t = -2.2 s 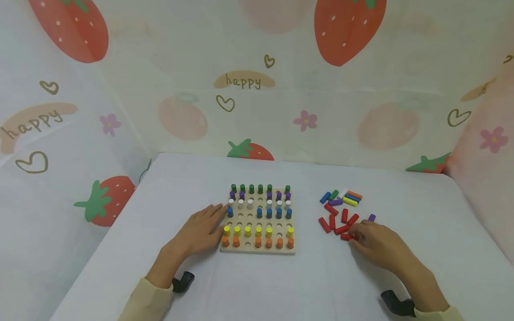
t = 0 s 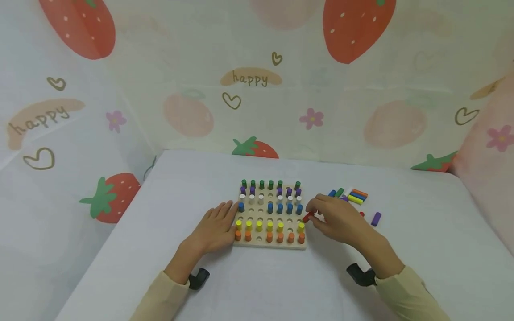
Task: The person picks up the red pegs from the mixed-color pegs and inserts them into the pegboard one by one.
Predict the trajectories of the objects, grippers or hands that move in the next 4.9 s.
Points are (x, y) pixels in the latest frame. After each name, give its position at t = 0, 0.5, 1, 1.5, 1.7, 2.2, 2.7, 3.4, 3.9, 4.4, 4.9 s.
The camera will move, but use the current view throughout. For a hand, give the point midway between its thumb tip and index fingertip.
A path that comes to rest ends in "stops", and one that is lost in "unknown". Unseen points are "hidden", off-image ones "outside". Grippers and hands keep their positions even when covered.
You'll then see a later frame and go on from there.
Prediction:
red wooden peg: (308, 217) (288, 216) (271, 216) (258, 215) (254, 213) (241, 213) stops
right hand: (302, 214) (282, 212) (266, 212) (253, 210) (249, 211) (237, 210) (235, 211) (239, 210) (256, 212) (275, 212) (299, 214)

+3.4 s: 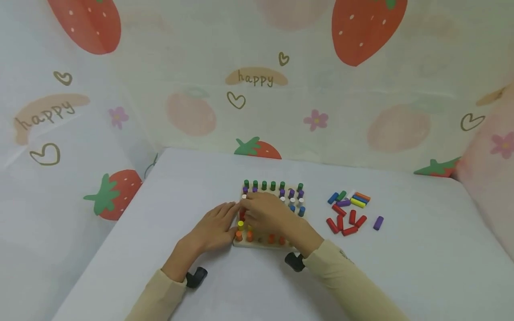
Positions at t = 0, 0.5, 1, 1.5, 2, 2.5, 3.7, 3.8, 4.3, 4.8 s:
right hand: (242, 210) (258, 212) (278, 212) (302, 216) (320, 223) (326, 227) (329, 225) (328, 224) (326, 221) (324, 221)

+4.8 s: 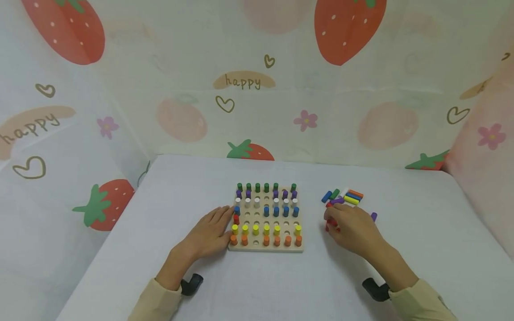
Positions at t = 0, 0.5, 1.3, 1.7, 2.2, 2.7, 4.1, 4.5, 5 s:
red wooden peg: (328, 226) (322, 217) (297, 217) (286, 220) (274, 220) (262, 219) (245, 219) stops
right hand: (319, 221) (312, 216) (289, 214) (279, 218) (268, 218) (256, 216) (240, 216) (241, 218) (245, 217)

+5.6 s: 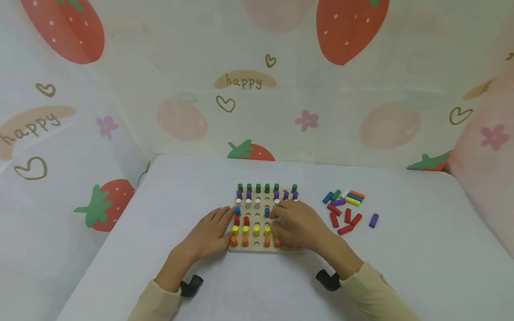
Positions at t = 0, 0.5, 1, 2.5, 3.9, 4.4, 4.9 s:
right hand: (267, 220) (289, 222) (312, 224) (342, 233) (338, 232) (339, 240) (343, 238)

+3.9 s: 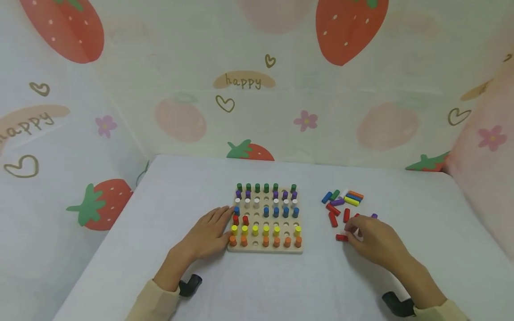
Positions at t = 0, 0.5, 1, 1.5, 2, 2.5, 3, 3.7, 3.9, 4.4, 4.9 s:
red wooden peg: (343, 238) (343, 240) (345, 237) (349, 234) (343, 231) (324, 223) (307, 221) (287, 221) (282, 222) (271, 220) (261, 220)
right hand: (336, 232) (337, 240) (341, 238) (343, 232) (334, 227) (316, 222) (299, 217) (280, 217) (276, 218) (264, 216) (255, 216)

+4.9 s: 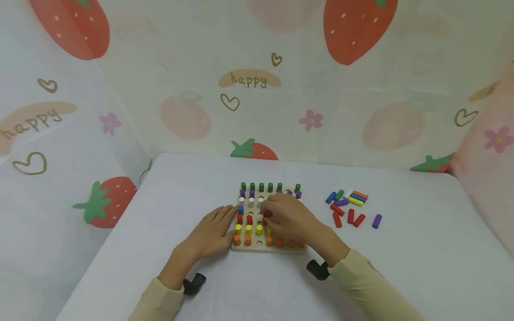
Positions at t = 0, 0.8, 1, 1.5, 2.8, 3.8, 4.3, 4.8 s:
right hand: (260, 215) (255, 216) (257, 216) (271, 218) (310, 219) (326, 220) (330, 221) (333, 222)

